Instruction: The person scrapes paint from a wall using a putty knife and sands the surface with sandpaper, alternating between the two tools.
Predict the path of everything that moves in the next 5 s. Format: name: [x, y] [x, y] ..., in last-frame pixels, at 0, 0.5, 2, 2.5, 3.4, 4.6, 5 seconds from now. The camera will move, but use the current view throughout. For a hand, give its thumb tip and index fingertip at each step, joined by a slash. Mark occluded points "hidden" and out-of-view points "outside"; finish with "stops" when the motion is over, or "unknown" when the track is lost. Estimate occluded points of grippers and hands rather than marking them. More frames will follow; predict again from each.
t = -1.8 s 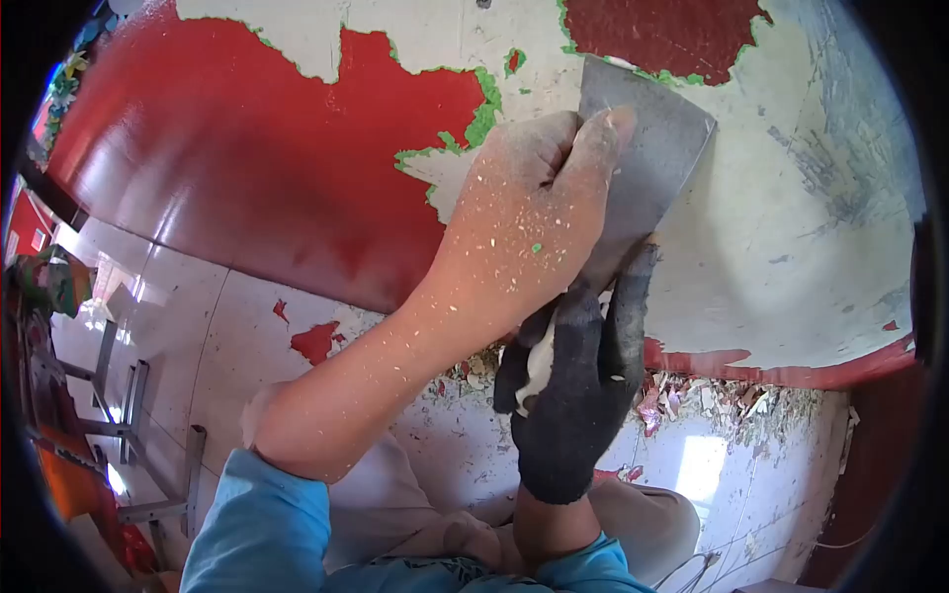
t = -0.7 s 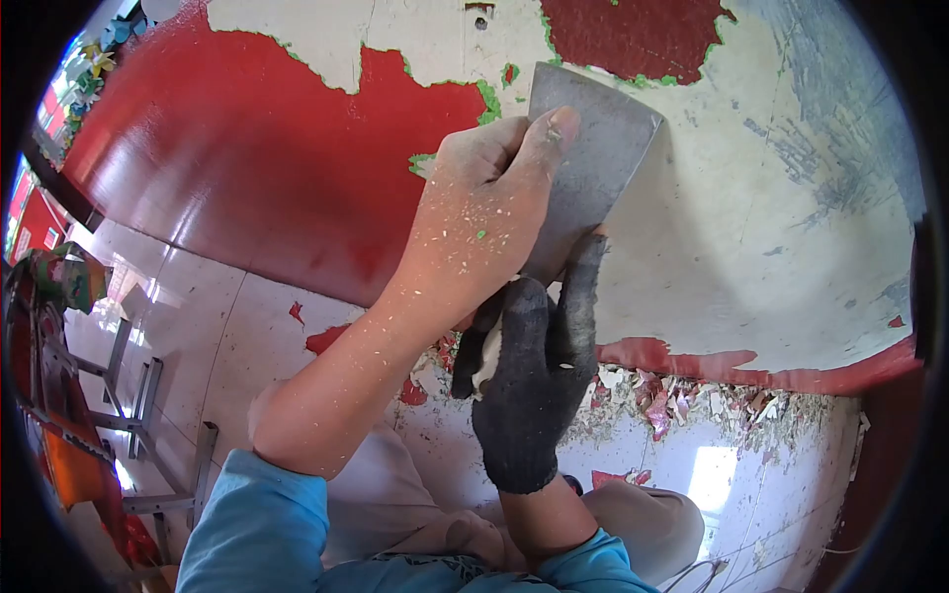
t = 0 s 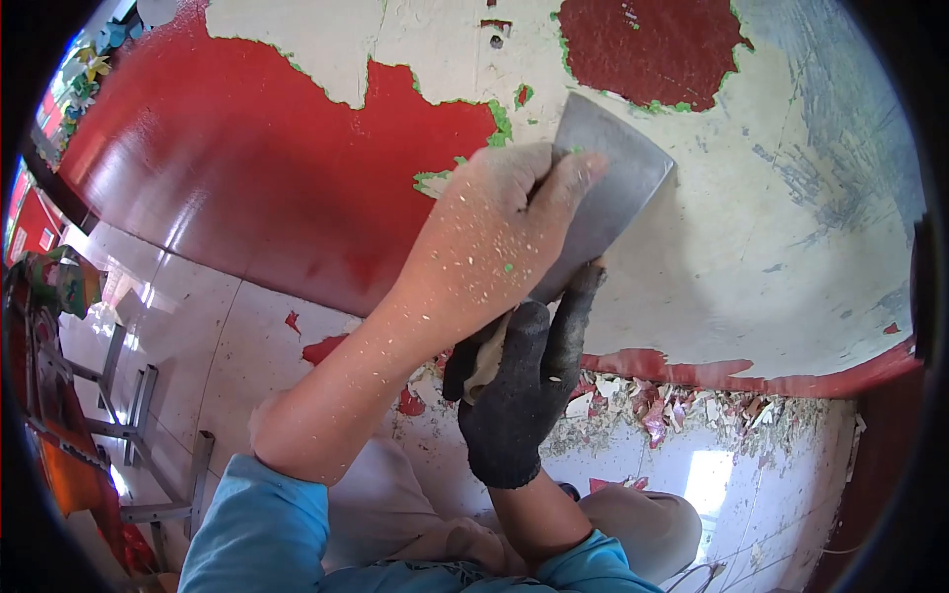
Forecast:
metal putty knife with pale handle: [584, 237] [642, 232] [633, 254] [682, 261] [695, 253] [717, 251] [681, 257]
reddish-brown sandpaper piece: hidden hidden [600, 283] [646, 286] hidden [657, 309] [638, 274]
left hand: [590, 162]/[560, 186] [645, 180]/[611, 215] [595, 163]/[611, 196] [695, 217]/[652, 248] [695, 148]/[702, 219] [680, 277]/[673, 289] [662, 208]/[665, 230]
right hand: [527, 308]/[575, 259] [608, 298]/[642, 251] [626, 332]/[657, 253] [665, 324]/[699, 259] [676, 339]/[710, 269] [713, 335]/[663, 281] [699, 358]/[656, 269]

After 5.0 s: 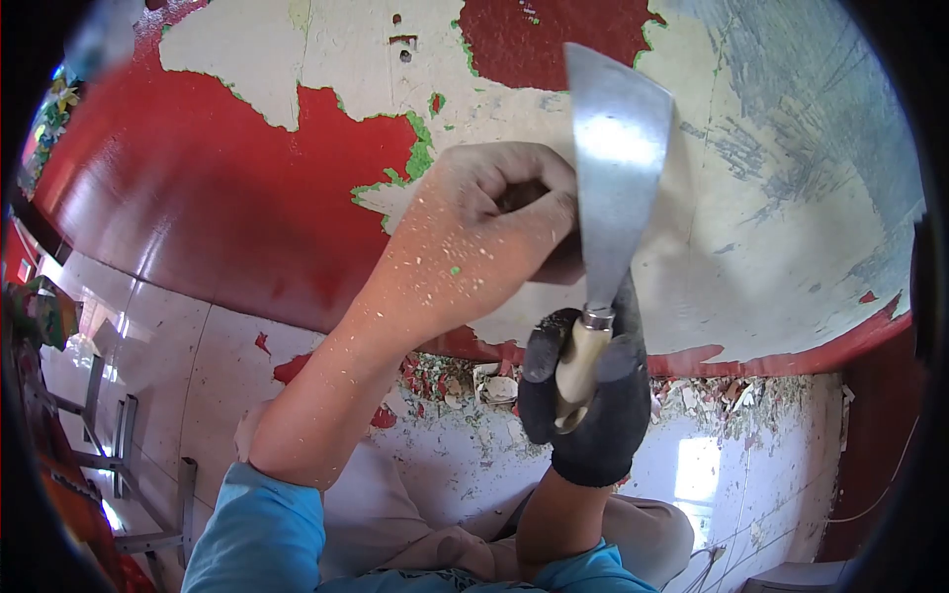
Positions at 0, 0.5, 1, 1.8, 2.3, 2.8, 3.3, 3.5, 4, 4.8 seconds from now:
metal putty knife with pale handle: [608, 245] [633, 254] [661, 257] [626, 246] [621, 242] [622, 238] [623, 236] [629, 240] [638, 241] [607, 238]
reddish-brown sandpaper piece: [560, 265] [576, 284] [615, 262] hidden hidden [658, 243] [657, 253] [654, 266] [657, 271] [619, 277]
left hand: [579, 197]/[586, 219] [594, 213]/[580, 246] [598, 144]/[615, 230] [631, 147]/[641, 205] [611, 156]/[616, 218] [627, 165]/[647, 210] [622, 155]/[643, 206] [633, 165]/[648, 230] [641, 164]/[651, 249] [603, 167]/[608, 246]
right hand: [632, 344]/[588, 260] [642, 316]/[616, 293] [669, 324]/[661, 286] [602, 325]/[623, 266] [597, 316]/[605, 265] [599, 309]/[620, 256] [577, 332]/[620, 262] [577, 336]/[628, 271] [574, 341]/[631, 286] [543, 333]/[590, 284]

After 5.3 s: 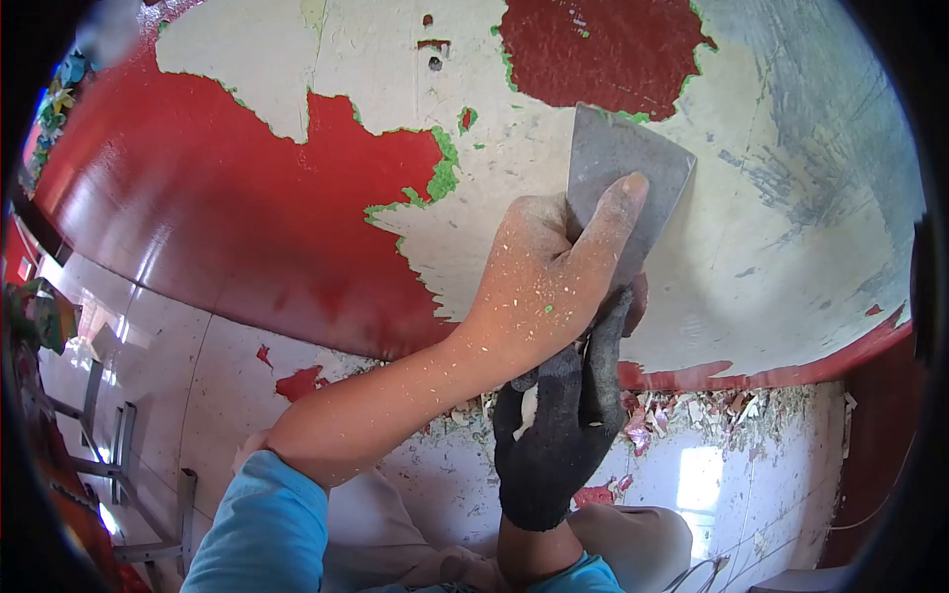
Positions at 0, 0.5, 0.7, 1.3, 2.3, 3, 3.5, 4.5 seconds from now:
metal putty knife with pale handle: [629, 252] [634, 237] [626, 272] [633, 218] [603, 244] [615, 247] [602, 248] [613, 254]
reddish-brown sandpaper piece: [638, 302] [650, 284] [635, 311] [666, 257] [614, 297] [634, 300] [630, 295] [575, 286]
left hand: [635, 187]/[627, 271] [635, 155]/[638, 244] [632, 209]/[628, 277] [632, 113]/[644, 221] [606, 163]/[603, 260] [620, 156]/[619, 247] [622, 154]/[617, 242] [530, 138]/[606, 193]
right hand: [555, 350]/[601, 302] [555, 336]/[606, 278] [554, 354]/[605, 304] [558, 350]/[610, 294] [519, 347]/[584, 291] [540, 346]/[563, 298] [535, 337]/[579, 281] [606, 356]/[636, 287]

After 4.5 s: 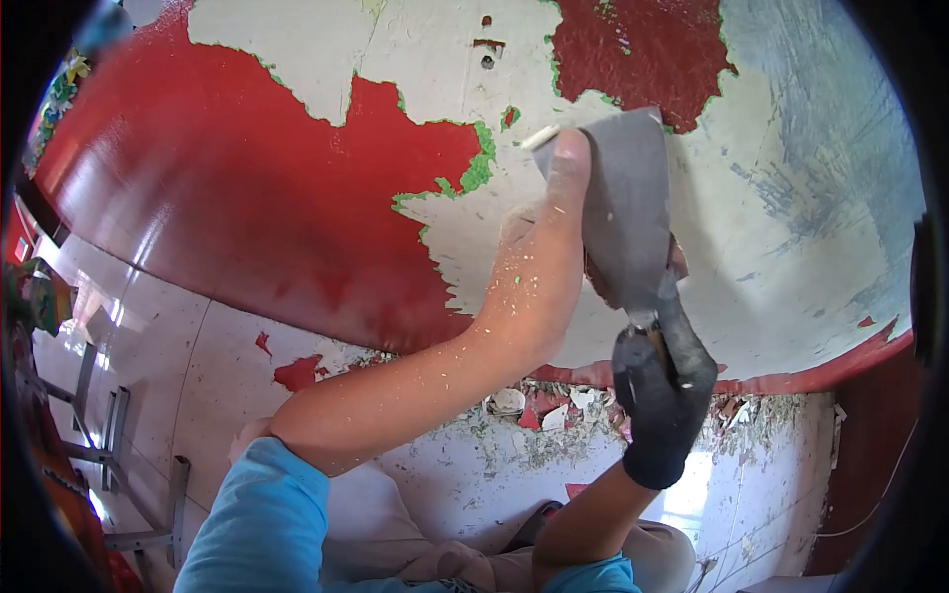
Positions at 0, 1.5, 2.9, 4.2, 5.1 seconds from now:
metal putty knife with pale handle: [632, 252] [705, 269] [677, 265] [672, 247] [662, 269]
reddish-brown sandpaper piece: [599, 279] [737, 267] [706, 280] [712, 254] [691, 283]
left hand: [570, 139]/[628, 195] [707, 193]/[718, 247] [700, 178]/[698, 207] [699, 161]/[688, 188] [687, 188]/[677, 236]
right hand: [618, 349]/[647, 285] [670, 344]/[701, 293] [623, 368]/[652, 317] [635, 328]/[665, 276] [607, 360]/[626, 322]

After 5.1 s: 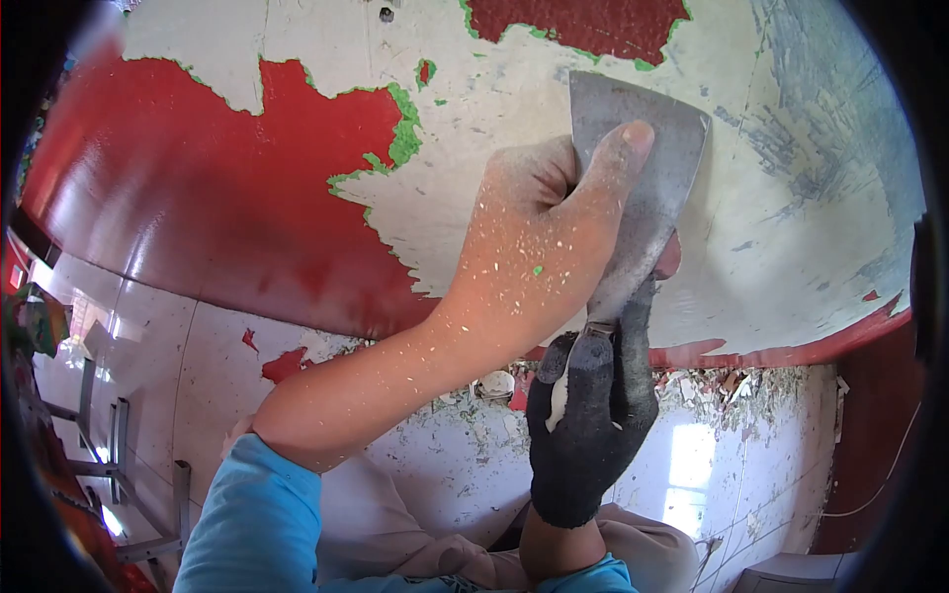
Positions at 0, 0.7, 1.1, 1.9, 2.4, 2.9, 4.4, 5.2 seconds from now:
metal putty knife with pale handle: [635, 240] [630, 241] [625, 223] [615, 222] [595, 176] [580, 231] [589, 220] [593, 212]
reddish-brown sandpaper piece: [669, 256] [655, 263] [653, 245] [652, 241] [646, 189] [603, 257] [621, 248] [618, 237]
left hand: [656, 137]/[650, 199] [662, 136]/[641, 206] [658, 118]/[637, 173] [631, 113]/[614, 156] [599, 53]/[602, 141] [566, 112]/[589, 208] [599, 99]/[604, 171] [598, 86]/[611, 170]
right hand: [576, 349]/[599, 303] [556, 349]/[584, 291] [553, 341]/[580, 274] [539, 334]/[610, 266] [527, 321]/[583, 247] [500, 338]/[564, 284] [506, 343]/[584, 282] [504, 321]/[582, 261]

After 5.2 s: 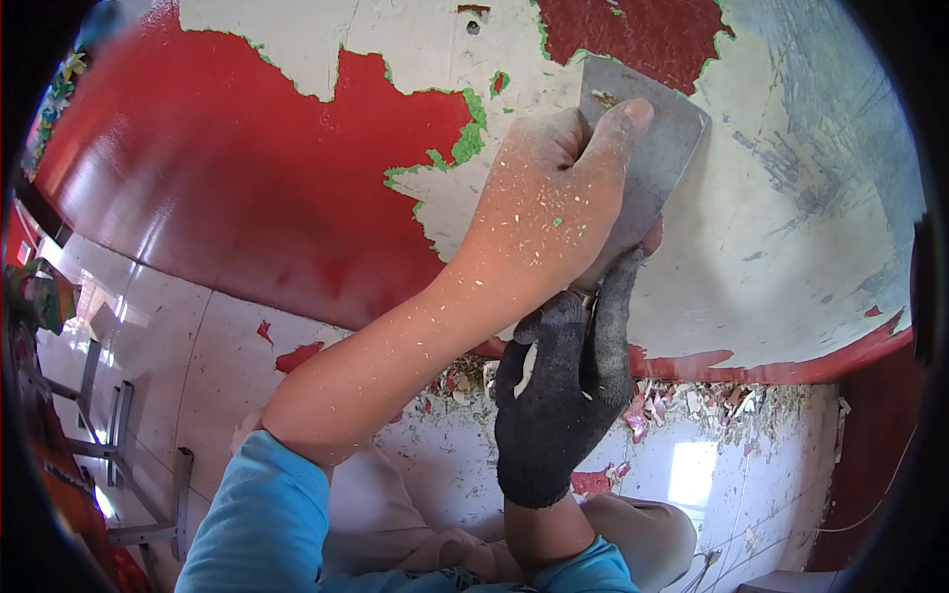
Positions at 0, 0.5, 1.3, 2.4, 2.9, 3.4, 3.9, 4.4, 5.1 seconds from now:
metal putty knife with pale handle: [632, 215] [642, 211] [645, 211] [643, 218] [635, 230] [613, 224] [599, 217] [585, 210] [574, 212]
reddish-brown sandpaper piece: [654, 236] [660, 234] [668, 234] [674, 239] [672, 240] [638, 245] [628, 238] [617, 227] [597, 232]
left hand: [644, 110]/[648, 180] [665, 110]/[646, 190] [663, 115]/[658, 188] [648, 109]/[655, 189] [645, 132]/[650, 197] [589, 112]/[620, 192] [587, 102]/[611, 179] [572, 98]/[572, 172] [588, 100]/[561, 159]
right hand: [549, 309]/[616, 260] [553, 320]/[597, 277] [558, 315]/[628, 264] [561, 324]/[620, 273] [575, 320]/[640, 266] [528, 333]/[591, 283] [510, 321]/[577, 271] [508, 311]/[580, 254] [515, 305]/[567, 254]

